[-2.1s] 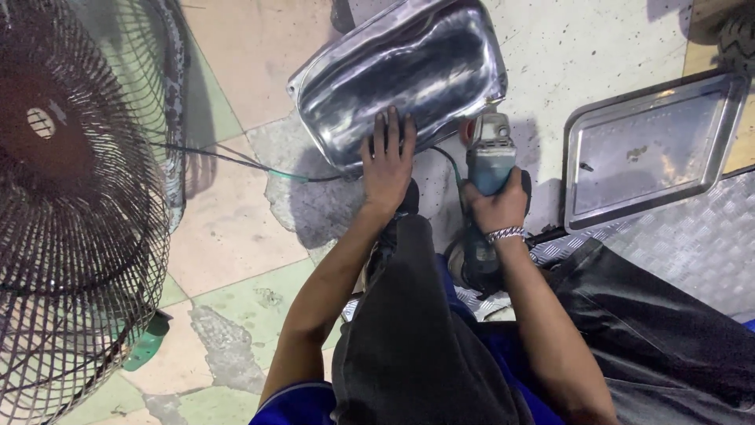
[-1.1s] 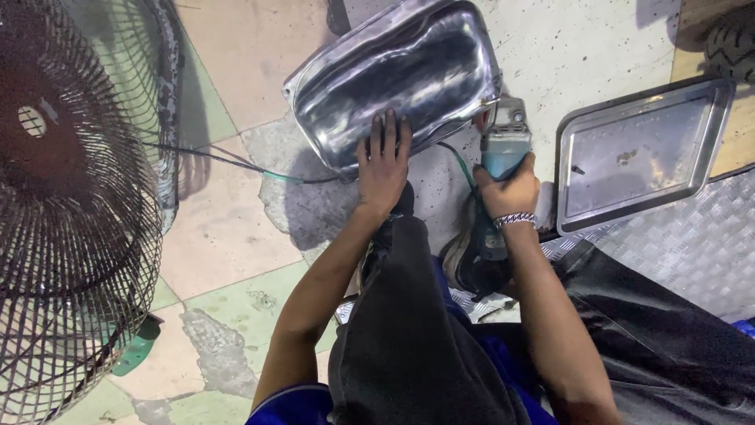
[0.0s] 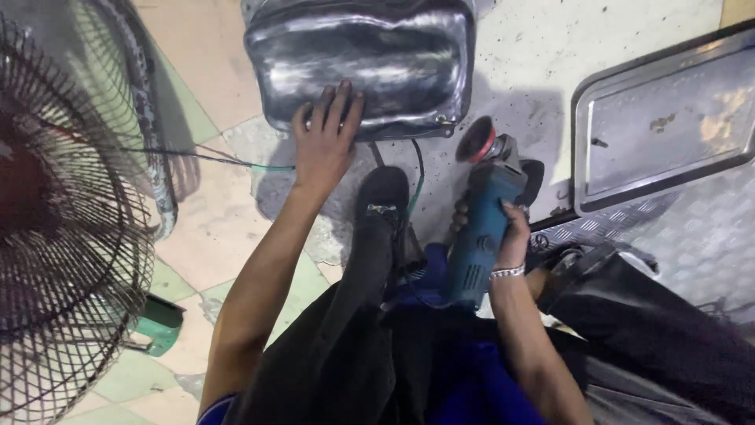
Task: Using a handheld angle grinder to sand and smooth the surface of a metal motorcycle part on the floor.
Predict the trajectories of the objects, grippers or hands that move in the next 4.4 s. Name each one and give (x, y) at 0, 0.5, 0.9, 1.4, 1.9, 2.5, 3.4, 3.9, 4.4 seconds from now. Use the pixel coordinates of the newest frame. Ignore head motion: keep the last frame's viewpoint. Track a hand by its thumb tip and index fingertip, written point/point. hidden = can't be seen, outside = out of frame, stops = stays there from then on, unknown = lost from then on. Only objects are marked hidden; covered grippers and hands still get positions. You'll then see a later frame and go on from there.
shiny metal fuel tank: (360, 65) (382, 36) (384, 42) (378, 46) (379, 45) (382, 53) (380, 55) (364, 63) (336, 34)
blue angle grinder with red brush: (486, 218) (511, 171) (467, 160) (453, 144) (469, 138) (487, 164) (523, 178) (516, 170) (519, 168)
left hand: (348, 132)/(362, 95) (397, 125)/(392, 69) (392, 129)/(390, 70) (390, 132)/(388, 71) (391, 132)/(389, 71) (376, 142)/(388, 82) (351, 144)/(377, 93) (341, 142)/(354, 107) (269, 94)/(277, 40)
right hand: (494, 205)/(468, 191) (534, 145)/(494, 141) (464, 132)/(456, 124) (446, 114)/(447, 114) (465, 96)/(462, 98) (471, 138)/(475, 136) (518, 149)/(524, 155) (507, 137)/(516, 146) (519, 140)/(514, 142)

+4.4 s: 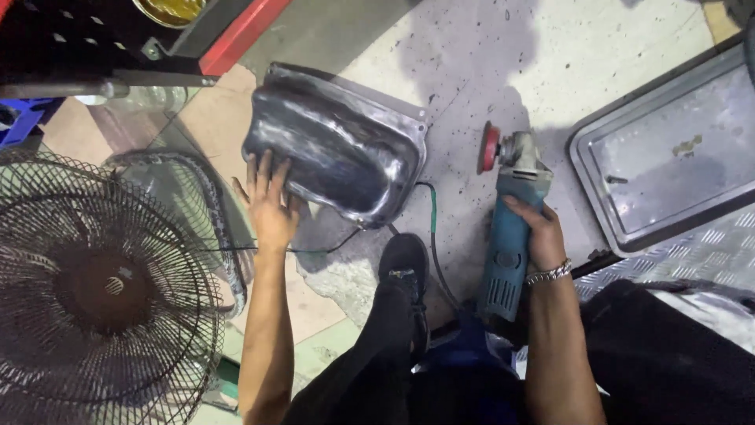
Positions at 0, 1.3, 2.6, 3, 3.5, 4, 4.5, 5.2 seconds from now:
blue angle grinder with red brush: (516, 222) (481, 202) (460, 239) (466, 239) (454, 242) (490, 240) (469, 237) (472, 241)
left hand: (294, 197)/(291, 162) (393, 223)/(360, 174) (388, 224)/(361, 180) (389, 229)/(359, 181) (390, 226)/(362, 178) (420, 266)/(436, 250) (365, 353)/(376, 330) (404, 234)/(386, 203)
right hand: (503, 198)/(510, 197) (458, 177)/(457, 187) (445, 218)/(442, 215) (467, 213)/(449, 224) (436, 221)/(435, 214) (482, 219)/(479, 211) (460, 213)/(459, 205) (474, 219)/(465, 229)

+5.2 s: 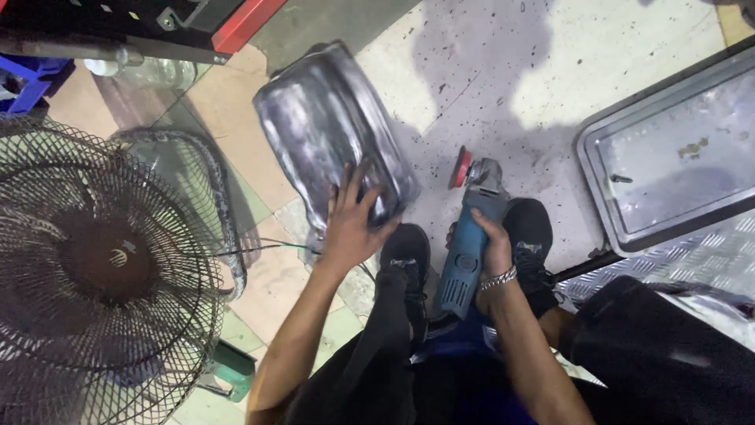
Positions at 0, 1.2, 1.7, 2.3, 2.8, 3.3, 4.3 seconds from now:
shiny metal fuel tank: (334, 136) (312, 125) (278, 134) (356, 117) (350, 129) (333, 122) (337, 135)
blue angle grinder with red brush: (471, 233) (475, 230) (411, 209) (456, 200) (451, 226) (494, 240) (460, 200)
left hand: (403, 222)/(387, 189) (341, 178)/(256, 141) (277, 181)/(235, 150) (335, 171)/(315, 127) (332, 177)/(313, 149) (316, 175)/(293, 147) (266, 215)/(243, 206)
right hand: (474, 211)/(464, 221) (461, 208)/(460, 205) (419, 185)/(387, 189) (461, 169)/(463, 178) (470, 207)/(427, 202) (496, 229)/(492, 221) (471, 178)/(446, 184)

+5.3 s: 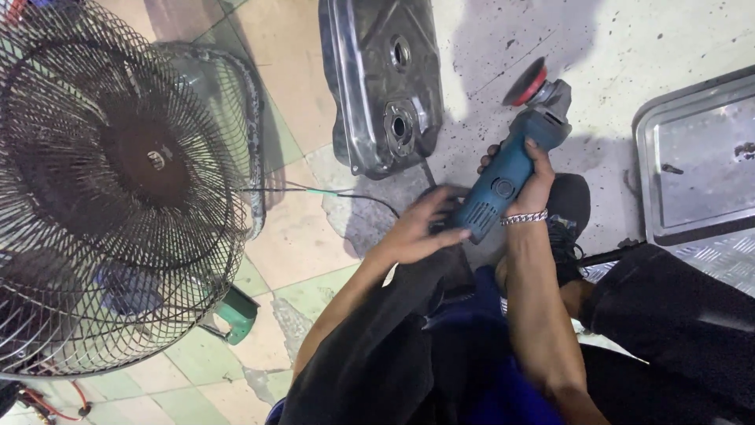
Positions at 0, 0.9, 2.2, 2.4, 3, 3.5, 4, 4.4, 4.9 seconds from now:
shiny metal fuel tank: (381, 80) (381, 80) (441, 56) (447, 61) (472, 70) (447, 55) (446, 64) (445, 66) (450, 63)
blue angle grinder with red brush: (516, 159) (524, 205) (553, 236) (548, 225) (556, 221) (529, 265) (534, 265) (529, 261) (524, 259)
left hand: (472, 236)/(469, 192) (484, 285)/(498, 248) (487, 31)/(385, 3) (482, 32)/(389, 11) (510, 41)/(415, 7) (487, 52)/(406, 28) (456, 74)/(390, 67) stops
right hand: (527, 141)/(505, 146) (539, 177)/(512, 180) (525, 267)/(591, 216) (521, 258)/(577, 221) (529, 251)/(571, 216) (511, 254)/(521, 230) (505, 257)/(531, 233) (500, 260)/(528, 229) (494, 263)/(526, 233)

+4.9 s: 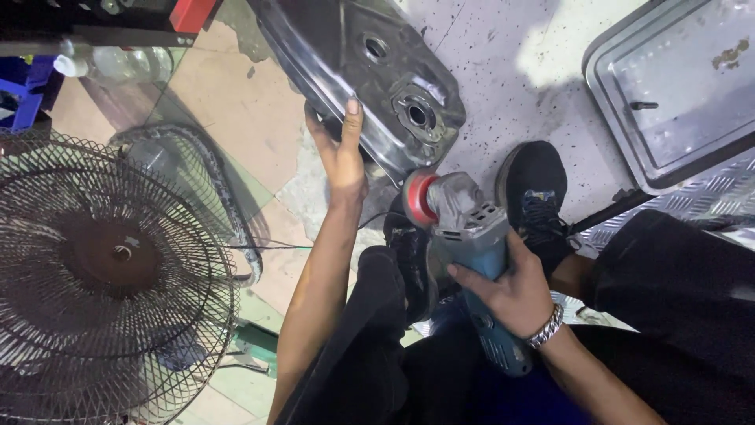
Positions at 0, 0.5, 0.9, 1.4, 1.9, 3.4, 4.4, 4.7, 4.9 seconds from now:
blue angle grinder with red brush: (477, 260) (477, 258) (475, 259) (477, 259) (475, 259) (511, 192) (303, 177) (316, 158) (308, 166)
left hand: (353, 104)/(304, 106) (352, 105)/(303, 105) (351, 105)/(303, 107) (353, 107)/(304, 107) (353, 107)/(305, 108) (392, 282)/(379, 229) (351, 211)/(317, 205) (356, 197)/(316, 196) (345, 200)/(305, 203)
right hand: (446, 271)/(475, 230) (446, 271)/(475, 227) (444, 269)/(477, 233) (445, 269)/(479, 230) (444, 269)/(481, 231) (479, 191)/(506, 161) (302, 224)/(323, 197) (400, 196)/(404, 175) (467, 120)/(458, 127)

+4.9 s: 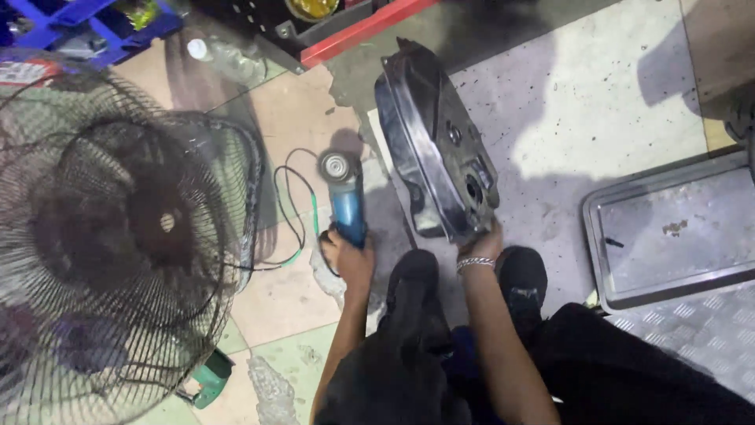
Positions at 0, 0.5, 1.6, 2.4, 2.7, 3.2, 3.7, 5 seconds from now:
shiny metal fuel tank: (436, 144) (477, 124) outside outside outside outside outside (5, 302)
green electric drill: (210, 378) (210, 378) (210, 378) (210, 378) (210, 378) (236, 336) (147, 377) (99, 349)
left hand: (368, 238)/(332, 229) (450, 180)/(433, 187) outside outside outside outside outside (36, 361)/(43, 369)
right hand: (494, 207)/(479, 210) (545, 161)/(523, 165) outside outside (216, 397)/(219, 392) (226, 365)/(247, 368) (141, 410)/(181, 387) (77, 377)/(125, 357)

